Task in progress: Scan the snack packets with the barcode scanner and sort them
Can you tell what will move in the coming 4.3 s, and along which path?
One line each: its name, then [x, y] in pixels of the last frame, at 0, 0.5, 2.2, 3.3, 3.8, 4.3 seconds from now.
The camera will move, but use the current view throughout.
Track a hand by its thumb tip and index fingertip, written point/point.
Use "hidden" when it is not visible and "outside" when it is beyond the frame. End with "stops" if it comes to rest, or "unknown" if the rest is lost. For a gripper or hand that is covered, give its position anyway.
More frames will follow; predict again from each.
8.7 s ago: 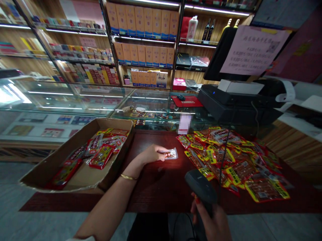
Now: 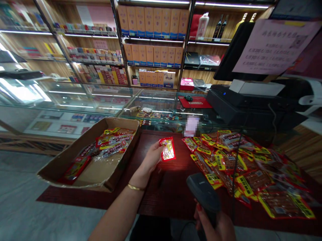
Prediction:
black handheld barcode scanner: [203, 191] [199, 180] [209, 191] hidden hidden [194, 180]
red-bordered rectangular snack packet: [167, 149] [167, 149] [277, 171] stops
left hand: [170, 147]/[170, 144] [169, 145]/[168, 143] [205, 145]/[220, 146] [180, 149]/[180, 146] [174, 151]/[177, 149] [174, 148]/[175, 146]
right hand: [197, 203]/[194, 215] [198, 190]/[191, 192] [206, 200]/[195, 199] unknown

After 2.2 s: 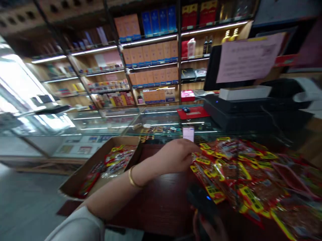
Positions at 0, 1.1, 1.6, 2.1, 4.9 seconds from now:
black handheld barcode scanner: [202, 202] hidden hidden [188, 192] [195, 192]
small red snack packet with yellow label: hidden [122, 160] [122, 160] [122, 160] [158, 161]
left hand: [187, 154]/[201, 154] [171, 160]/[174, 157] [169, 162]/[173, 161] [169, 160]/[171, 158] [159, 154]/[166, 158]

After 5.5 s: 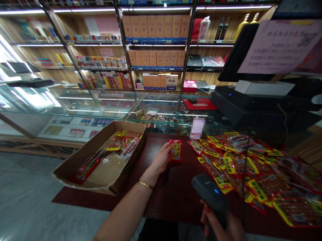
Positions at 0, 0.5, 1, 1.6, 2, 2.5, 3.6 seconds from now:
black handheld barcode scanner: [209, 187] [208, 189] [208, 189] [207, 188] [204, 185] [200, 183] [205, 179]
left hand: [174, 146]/[174, 144] [174, 145]/[172, 144] [175, 146]/[173, 145] [176, 146]/[174, 145] [177, 147]/[175, 146] [180, 149]/[179, 147] [179, 150]/[178, 148]

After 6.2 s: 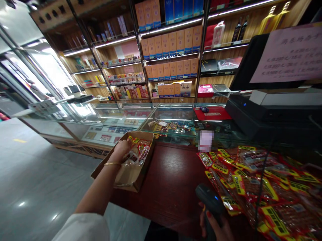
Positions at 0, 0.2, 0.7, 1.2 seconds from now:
black handheld barcode scanner: [210, 199] [208, 198] [209, 206] [210, 214]
yellow-ended spicy strip packet: [130, 143] [142, 142] [173, 171] [177, 174]
left hand: [132, 147]/[131, 143] [144, 156]/[142, 144] [169, 185]/[170, 173] [175, 180]/[176, 173]

